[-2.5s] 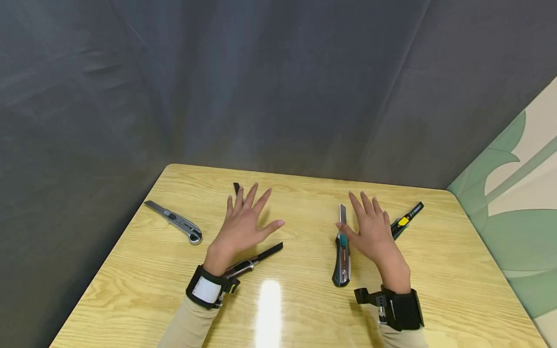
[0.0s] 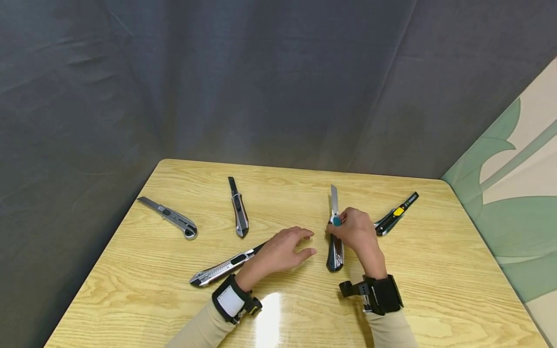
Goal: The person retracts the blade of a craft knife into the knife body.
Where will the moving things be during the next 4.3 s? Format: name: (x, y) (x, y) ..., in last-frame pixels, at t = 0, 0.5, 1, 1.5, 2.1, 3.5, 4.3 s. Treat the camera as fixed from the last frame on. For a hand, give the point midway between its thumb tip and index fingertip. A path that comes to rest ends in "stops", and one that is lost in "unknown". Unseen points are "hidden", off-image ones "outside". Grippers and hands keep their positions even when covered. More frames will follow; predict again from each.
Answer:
teal and silver craft knife: (335, 237) (325, 225) (320, 217) (313, 206) stops
left hand: (321, 242) (325, 239) (323, 236) (317, 222) (315, 221) stops
right hand: (340, 227) (332, 211) (326, 203) (320, 192) stops

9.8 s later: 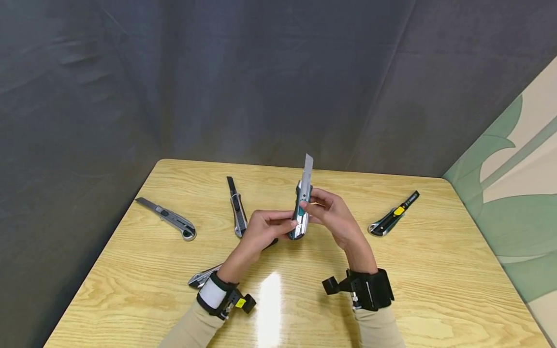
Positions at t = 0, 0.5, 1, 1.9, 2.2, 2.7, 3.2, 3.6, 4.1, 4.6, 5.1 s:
right hand: (307, 198) (306, 203) (304, 203) (303, 201) (302, 203) (300, 200) (300, 196) (299, 200) (301, 199) (299, 205) (299, 207)

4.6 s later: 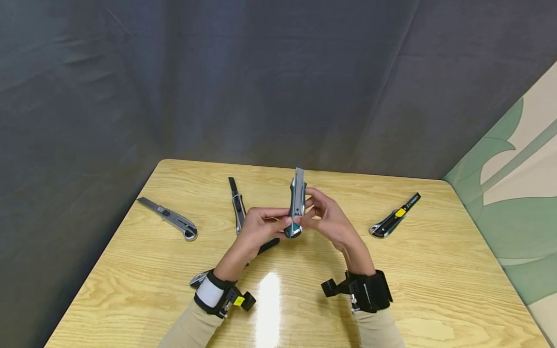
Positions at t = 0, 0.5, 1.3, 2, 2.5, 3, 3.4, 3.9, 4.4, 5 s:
teal and silver craft knife: (297, 204) (298, 205) (302, 210) (307, 220) (306, 225) stops
left hand: (299, 214) (300, 215) (303, 222) (308, 231) stops
right hand: (301, 205) (302, 208) (305, 210) (312, 218) (312, 223) (314, 222) (339, 209) (400, 214) (406, 221) (397, 225)

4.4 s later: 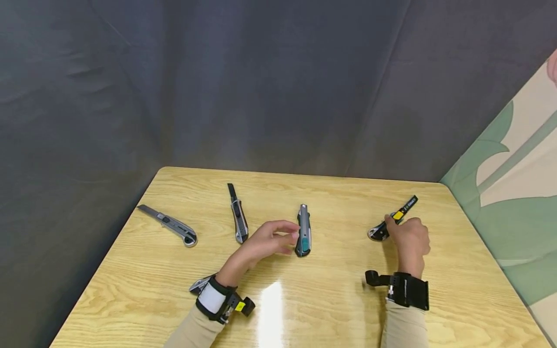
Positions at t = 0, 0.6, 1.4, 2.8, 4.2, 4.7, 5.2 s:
black and yellow craft knife: (393, 220) (389, 221) (388, 212) (314, 207) (304, 210) stops
right hand: (404, 223) (395, 228) (391, 212) (316, 208) (312, 202) stops

